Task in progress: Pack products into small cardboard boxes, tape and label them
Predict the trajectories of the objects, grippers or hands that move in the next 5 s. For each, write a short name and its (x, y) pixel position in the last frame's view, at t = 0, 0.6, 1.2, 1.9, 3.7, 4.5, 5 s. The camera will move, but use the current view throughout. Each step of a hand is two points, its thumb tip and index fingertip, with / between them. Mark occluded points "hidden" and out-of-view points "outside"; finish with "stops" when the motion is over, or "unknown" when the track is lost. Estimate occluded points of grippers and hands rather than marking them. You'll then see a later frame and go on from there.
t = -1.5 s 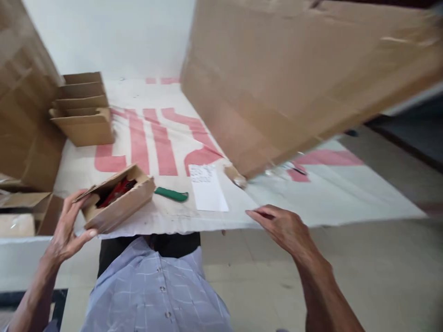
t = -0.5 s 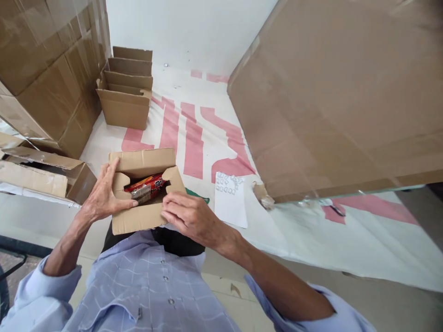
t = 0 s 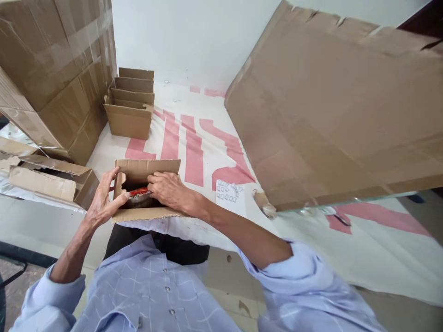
small cardboard box: (145, 192) (159, 197) (159, 197) (159, 197) (130, 152) (128, 128) (127, 116)
red snack packet: (141, 195) (169, 152) (164, 155) (155, 131) hidden hidden hidden
left hand: (127, 192)/(121, 168) (131, 176)/(123, 148) (144, 153)/(139, 126) (144, 133)/(138, 123) (131, 177)/(130, 179) unknown
right hand: (152, 191)/(152, 195) (189, 146)/(190, 155) (197, 139)/(177, 142) (170, 138)/(168, 131) (147, 135)/(148, 140) (206, 164)/(200, 162) (204, 193)/(200, 191)

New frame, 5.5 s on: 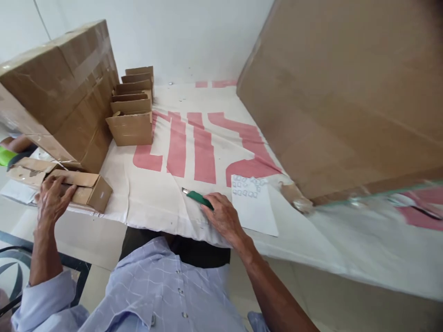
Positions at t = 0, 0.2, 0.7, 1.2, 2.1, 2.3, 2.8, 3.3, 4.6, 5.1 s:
small cardboard box: (80, 189) (81, 189) (80, 190) (141, 181) (158, 186) (152, 195) (150, 196) (144, 196) (151, 196) (147, 193)
strip of clear tape: hidden hidden hidden hidden hidden hidden hidden hidden (155, 174) (176, 171)
left hand: (73, 185)/(68, 178) (77, 184)/(70, 177) (63, 187)/(53, 183) (118, 207)/(101, 180) (139, 217)/(125, 183) (128, 223)/(116, 186) (121, 197)/(125, 188) (130, 198)/(131, 191) (127, 206)/(130, 197) (124, 195)/(126, 185)
right hand: (203, 205)/(200, 200) (204, 204)/(200, 199) (205, 206)/(202, 199) (186, 192)/(187, 182) (184, 194)/(188, 189) (183, 205)/(186, 200) (183, 196)/(183, 188) (145, 183)/(142, 186) (143, 165)/(150, 170) (176, 164)/(178, 176)

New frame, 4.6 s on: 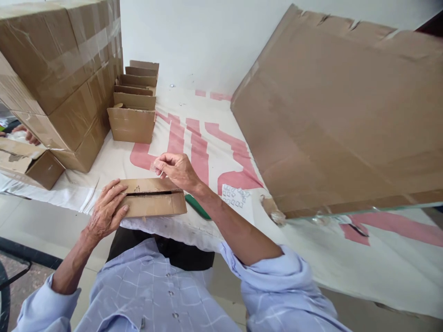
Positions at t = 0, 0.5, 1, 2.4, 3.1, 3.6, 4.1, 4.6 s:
small cardboard box: (151, 197) (147, 193) (145, 184) stops
crumpled wad of brown tape: (273, 210) (273, 210) (273, 210) hidden (316, 233) (267, 229) (250, 228) (262, 222)
strip of clear tape: (161, 175) (189, 175) (267, 211) (355, 273) hidden hidden hidden hidden
left hand: (125, 205)/(130, 197) (124, 193)/(127, 184) (214, 200)/(225, 200) unknown
right hand: (150, 164)/(155, 170) (193, 168)/(187, 181) (279, 205)/(259, 211) (376, 275)/(338, 269) (420, 282)/(350, 266) (352, 261)/(313, 259) (312, 244)/(286, 248) (350, 241)/(313, 240)

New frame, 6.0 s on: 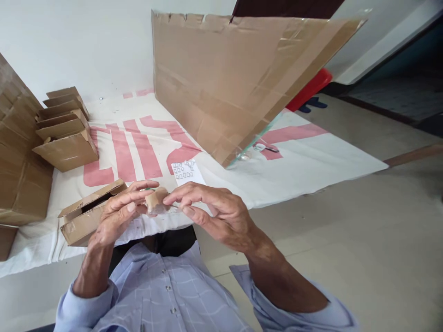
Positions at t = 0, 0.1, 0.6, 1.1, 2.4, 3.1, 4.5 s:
crumpled wad of brown tape: (156, 200) (157, 202) (160, 210) (169, 238) (166, 224) (173, 234) (150, 216)
left hand: (134, 208)/(151, 199) (140, 208)/(151, 202) (155, 219)/(153, 203) (167, 242)/(171, 226) (161, 227)/(170, 218) (160, 228)/(171, 225) (146, 224)/(153, 224)
right hand: (182, 208)/(176, 215) (184, 206)/(176, 212) (180, 203)/(176, 211) (169, 200)/(178, 206) (172, 209)/(172, 216) (170, 219)/(170, 229) (152, 211)/(164, 215)

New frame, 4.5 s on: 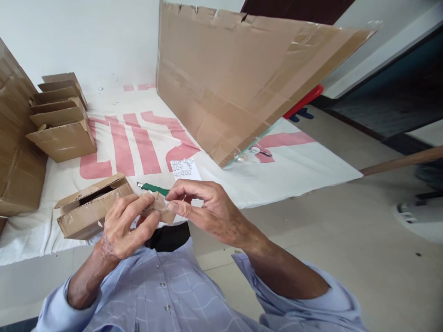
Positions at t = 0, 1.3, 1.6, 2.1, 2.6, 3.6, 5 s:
small cardboard box: (93, 206) (93, 206) (93, 206) (93, 206) (93, 206) (89, 215) (95, 217)
crumpled wad of brown tape: (161, 208) (156, 188) (162, 186) (186, 178) (193, 177) (209, 176) (209, 176)
left hand: (150, 217)/(157, 217) (159, 192)/(156, 194) (167, 190)/(161, 196) (183, 197)/(179, 185) (66, 208)/(64, 205) (66, 215)/(64, 217) (83, 256)/(69, 204)
right hand: (160, 203)/(170, 209) (161, 202)/(159, 194) (164, 197)/(164, 194) (189, 182)/(186, 182) unknown

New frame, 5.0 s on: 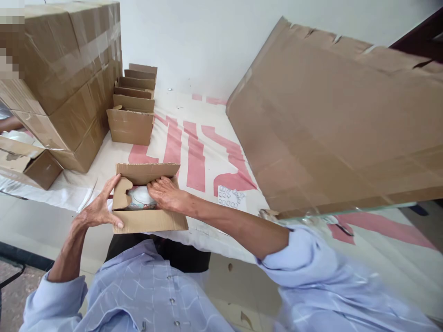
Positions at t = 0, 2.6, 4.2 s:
small cardboard box: (149, 198) (152, 193) (160, 187)
white and teal wipes pack: (141, 196) (148, 107) (140, 119)
left hand: (123, 226)/(120, 175) (133, 108)/(133, 96) (144, 142)/(142, 139)
right hand: (156, 200)/(148, 191) (172, 121)/(171, 88) (177, 177)/(179, 184)

